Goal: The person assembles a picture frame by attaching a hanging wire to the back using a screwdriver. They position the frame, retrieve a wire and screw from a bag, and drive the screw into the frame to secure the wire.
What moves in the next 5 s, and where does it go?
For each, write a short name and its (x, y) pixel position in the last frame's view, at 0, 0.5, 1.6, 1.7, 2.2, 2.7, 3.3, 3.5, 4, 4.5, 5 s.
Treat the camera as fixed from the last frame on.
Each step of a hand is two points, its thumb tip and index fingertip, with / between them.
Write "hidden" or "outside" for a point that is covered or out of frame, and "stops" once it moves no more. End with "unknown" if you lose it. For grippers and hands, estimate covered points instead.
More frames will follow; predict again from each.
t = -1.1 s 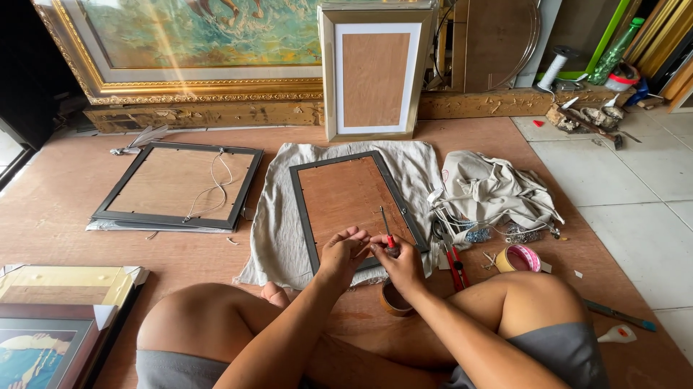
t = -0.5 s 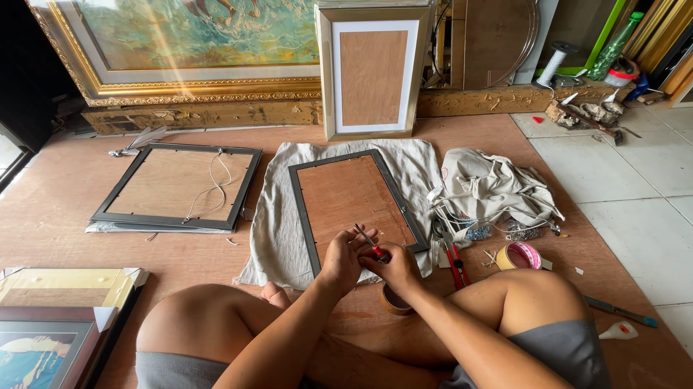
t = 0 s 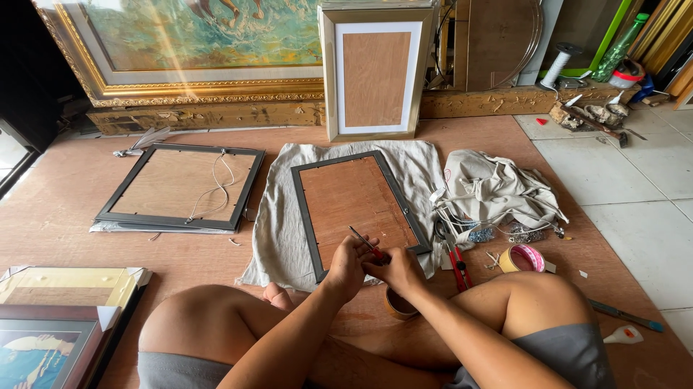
red and gray screwdriver: (376, 252) (397, 233) (397, 233) (397, 233) (393, 235) (406, 230) (344, 250) (330, 256) (350, 220) (311, 216) (310, 216)
small metal hanger with screw: (363, 245) (362, 245) (370, 240) (371, 241) (373, 244) (365, 250) (316, 235) (315, 235) (311, 235) (308, 236) (305, 236)
left hand: (360, 242)/(365, 236) (361, 250)/(360, 238) (371, 244)/(370, 241) (374, 243)/(373, 241) (381, 247)/(380, 242) (366, 250)/(368, 251) (320, 237)/(318, 236) (295, 218)/(292, 217) (309, 232)/(310, 228) (303, 237)/(306, 234) (302, 237)/(305, 234)
right hand: (358, 266)/(376, 273) (381, 240)/(380, 245) (376, 241)/(376, 237) (376, 242)/(375, 237) (375, 245)/(376, 240) (397, 244)/(417, 233) (345, 267)/(346, 244) (334, 273)/(334, 250) (368, 229)/(358, 213) (325, 211)/(317, 205) (324, 212)/(316, 204)

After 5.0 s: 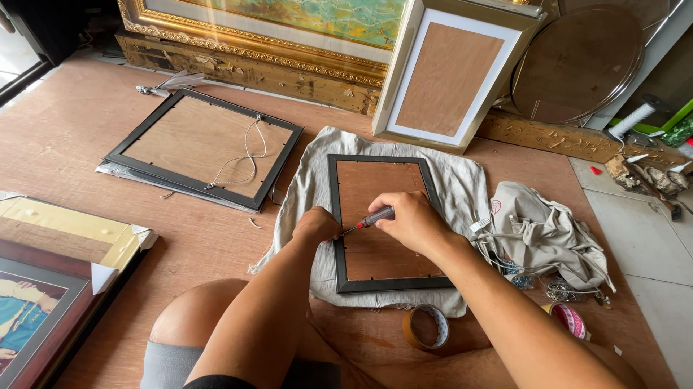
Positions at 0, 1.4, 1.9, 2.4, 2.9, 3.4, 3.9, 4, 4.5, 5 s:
red and gray screwdriver: (363, 224) (361, 226) (363, 226) (350, 221) (348, 220) (346, 224) (346, 218) (343, 216) (350, 215) (351, 218)
left hand: (335, 237)/(337, 234) (337, 236)/(339, 230) (338, 240)/(341, 232) (324, 241)/(329, 241) (325, 243)/(329, 242) (334, 247)/(325, 240) (329, 244)/(330, 232) (329, 241)/(334, 229) (330, 243)/(329, 227) (326, 242)/(331, 236)
right hand: (380, 224)/(372, 212) (376, 227)/(367, 220) (370, 221)/(367, 214) (360, 213)/(348, 211) (357, 214)/(346, 211) (345, 217)/(349, 216) (357, 204)/(341, 200) (350, 205)/(342, 210) (357, 207)/(346, 191) (365, 200)/(364, 197)

